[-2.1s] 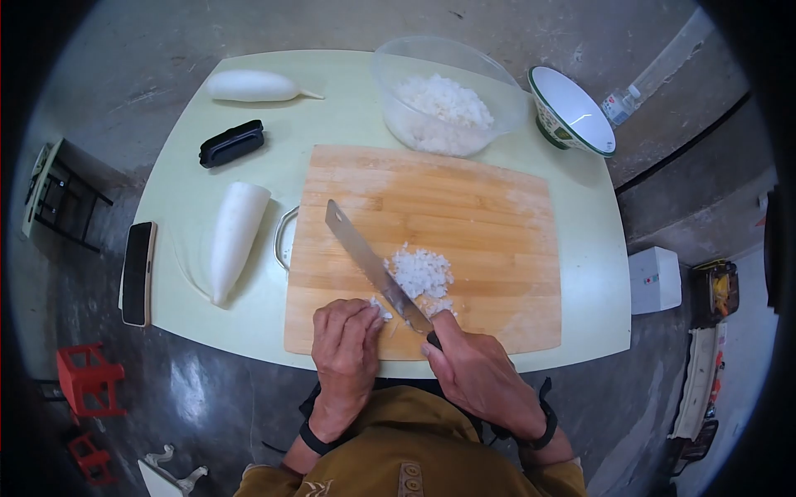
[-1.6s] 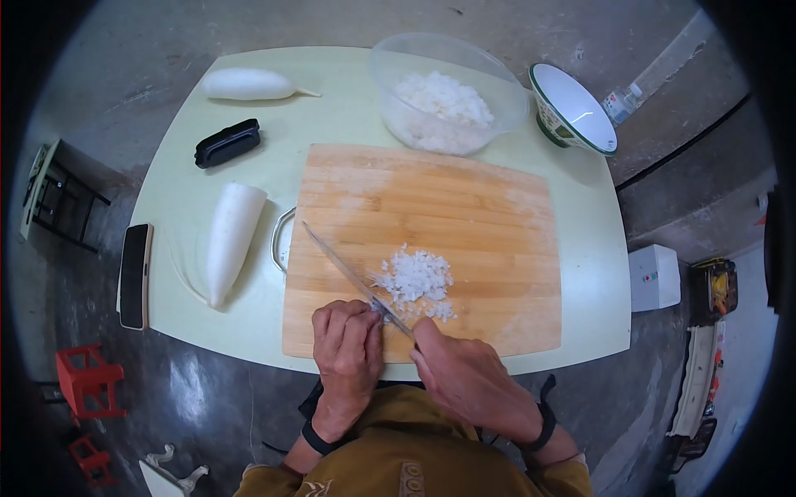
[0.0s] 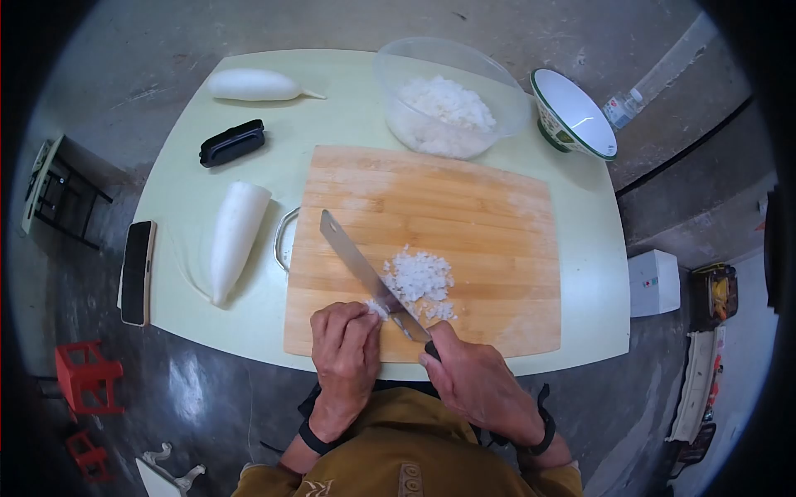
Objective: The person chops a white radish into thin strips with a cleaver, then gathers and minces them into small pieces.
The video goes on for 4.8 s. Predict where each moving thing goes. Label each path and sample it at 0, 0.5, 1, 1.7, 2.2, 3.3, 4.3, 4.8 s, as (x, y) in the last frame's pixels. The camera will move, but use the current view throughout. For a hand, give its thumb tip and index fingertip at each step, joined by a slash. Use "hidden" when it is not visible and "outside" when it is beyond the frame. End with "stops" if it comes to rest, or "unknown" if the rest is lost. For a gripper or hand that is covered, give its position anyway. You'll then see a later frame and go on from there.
steel cleaver with black handle: (378, 288) (359, 283) (375, 294) (370, 272) (371, 299) (356, 287) (352, 276) (375, 285)
right hand: (424, 359)/(437, 348) (403, 357)/(413, 345) (424, 367)/(436, 355) (409, 344)/(420, 328) (419, 372)/(431, 359) (401, 355)/(410, 341) (392, 341)/(405, 325) (418, 357)/(430, 344)

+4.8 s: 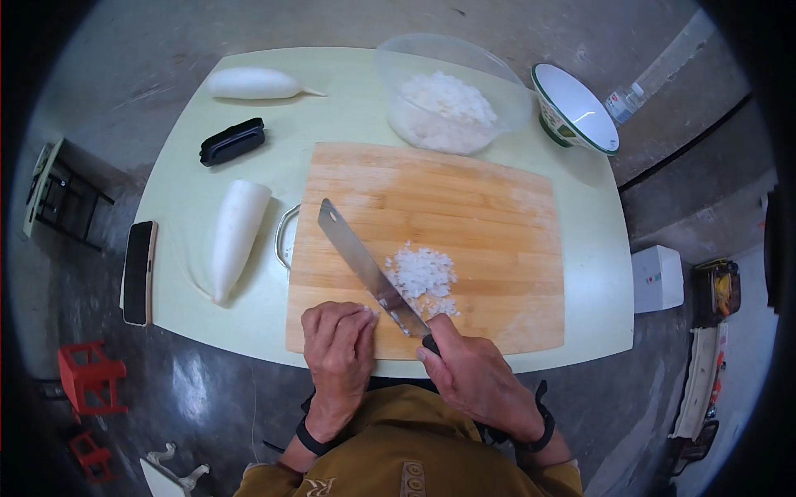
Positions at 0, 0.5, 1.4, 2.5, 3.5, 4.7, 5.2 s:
steel cleaver with black handle: (377, 281) (357, 279) (350, 275) (368, 284) (363, 297) (340, 278) (351, 298)
left hand: (369, 318)/(365, 312) (368, 320)/(365, 314) (366, 322)/(363, 316) (362, 319)/(358, 315) (360, 321)/(356, 317) (359, 324)/(357, 318) (347, 327)/(342, 320)
right hand: (420, 353)/(433, 340) (400, 347)/(412, 335) (392, 344)/(403, 329) (416, 358)/(429, 345) (414, 369)/(424, 354) (383, 344)/(394, 329) (404, 371)/(415, 356)

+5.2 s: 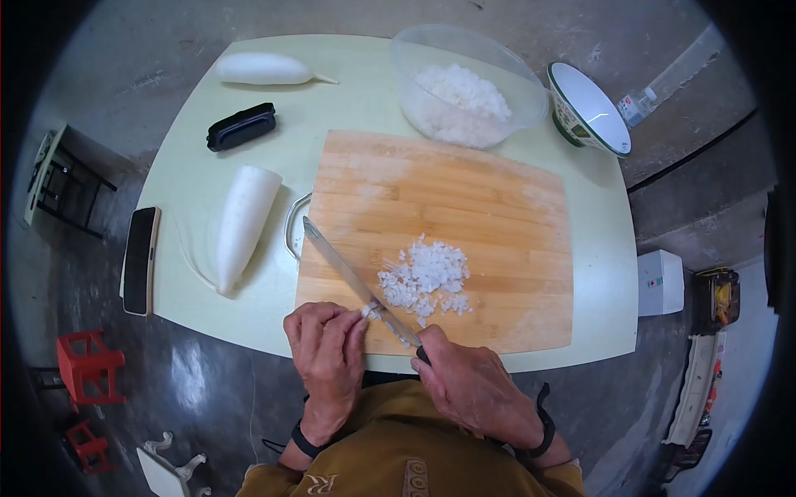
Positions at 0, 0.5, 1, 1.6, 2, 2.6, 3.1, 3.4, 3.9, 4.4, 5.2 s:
steel cleaver with black handle: (364, 292) (361, 264) (350, 288) (344, 290) (374, 269) (364, 282) (371, 276) (358, 284) (384, 271) (382, 274) (442, 242)
left hand: (357, 322)/(353, 314) (359, 322)/(355, 316) (359, 323)/(353, 317) (351, 323)/(348, 315) (349, 318)/(342, 310) (346, 314)/(343, 298) (344, 322)/(345, 302) (344, 331)/(348, 312) (334, 323)/(330, 315) (315, 320)/(318, 306) (344, 295)/(345, 284)
right hand: (417, 368)/(428, 353) (400, 338)/(413, 327) (400, 358)/(412, 346) (396, 359)/(406, 345) (413, 342)/(426, 325) (411, 355)/(425, 341) (415, 352)/(429, 338) (402, 355)/(416, 340) (426, 350)/(440, 339) (424, 353)/(439, 340) (483, 318)/(492, 299)

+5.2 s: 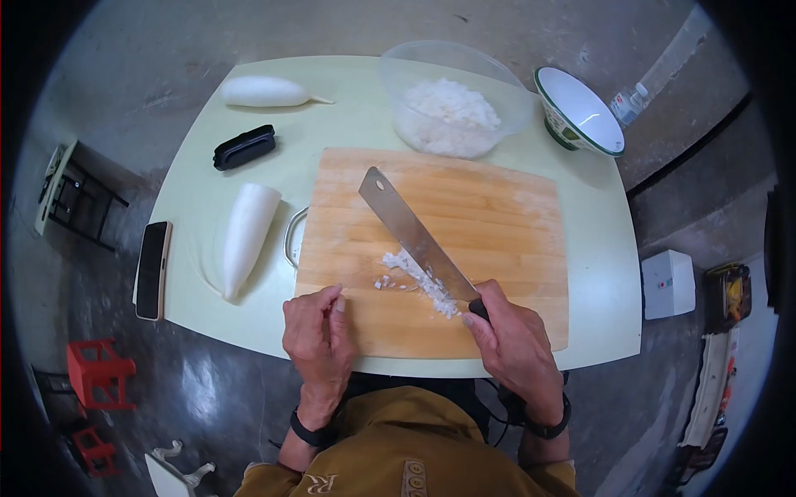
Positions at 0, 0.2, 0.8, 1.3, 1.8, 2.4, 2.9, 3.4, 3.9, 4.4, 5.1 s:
steel cleaver with black handle: (424, 247) (389, 281) (446, 229) (439, 250) (447, 226) (441, 241) (444, 231) (444, 226) (451, 230) (458, 234) (454, 242)
pile of chopped white radish: (420, 277) (426, 270) (434, 261) stops
right hand: (466, 320)/(474, 301) (445, 344)/(451, 328) (481, 318)/(487, 281) (495, 327)/(493, 282) (498, 311)/(501, 265) (491, 316)/(487, 273) (495, 309)/(499, 263) (494, 311)/(497, 265) (494, 314)/(495, 269) (499, 311)/(500, 269) (505, 315)/(505, 271)

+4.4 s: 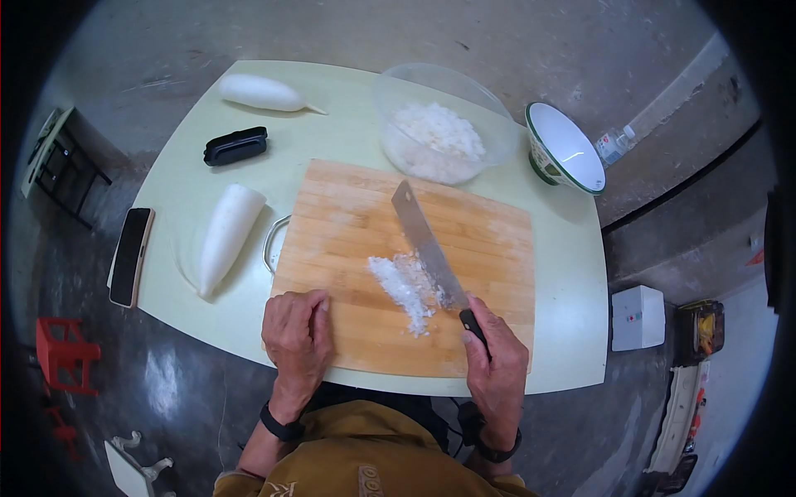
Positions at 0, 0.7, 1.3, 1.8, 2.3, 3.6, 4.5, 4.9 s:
steel cleaver with black handle: (434, 257) (430, 265) (433, 263) (435, 262) (440, 260) (458, 256) (453, 261) (416, 267)
right hand: (467, 334)/(471, 294) (472, 337)/(476, 296) (470, 338)/(472, 298) (475, 336)/(478, 297) (478, 334)/(483, 295) (484, 328)/(492, 291) (484, 334)/(490, 298) (463, 347)/(468, 307)

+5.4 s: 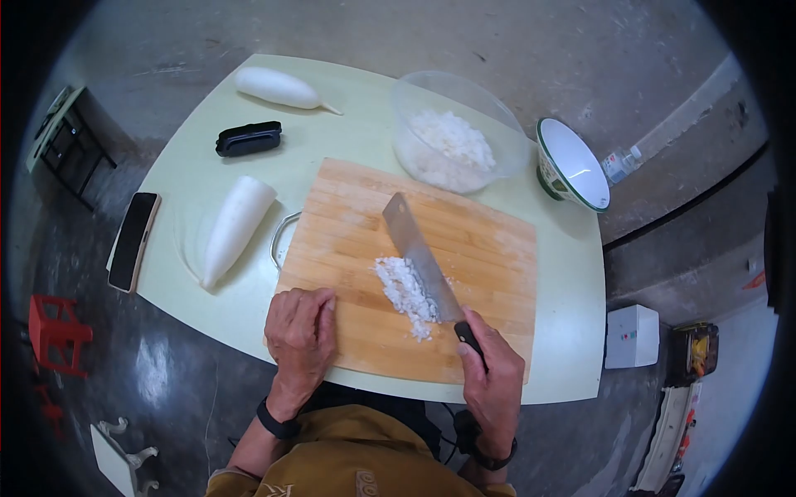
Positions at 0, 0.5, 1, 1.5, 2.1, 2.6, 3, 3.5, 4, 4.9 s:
steel cleaver with black handle: (427, 267) (430, 269) (411, 275) (412, 275) (415, 272) (426, 270) (427, 261) (436, 261) (443, 260) (460, 259)
right hand: (464, 347)/(470, 308) (467, 348)/(471, 307) (452, 352)/(455, 311) (452, 351)/(455, 311) (456, 350)/(459, 310) (463, 347)/(467, 307) (463, 347)/(468, 306) (470, 342)/(476, 304) (483, 337)/(488, 299) (504, 324)/(497, 285)

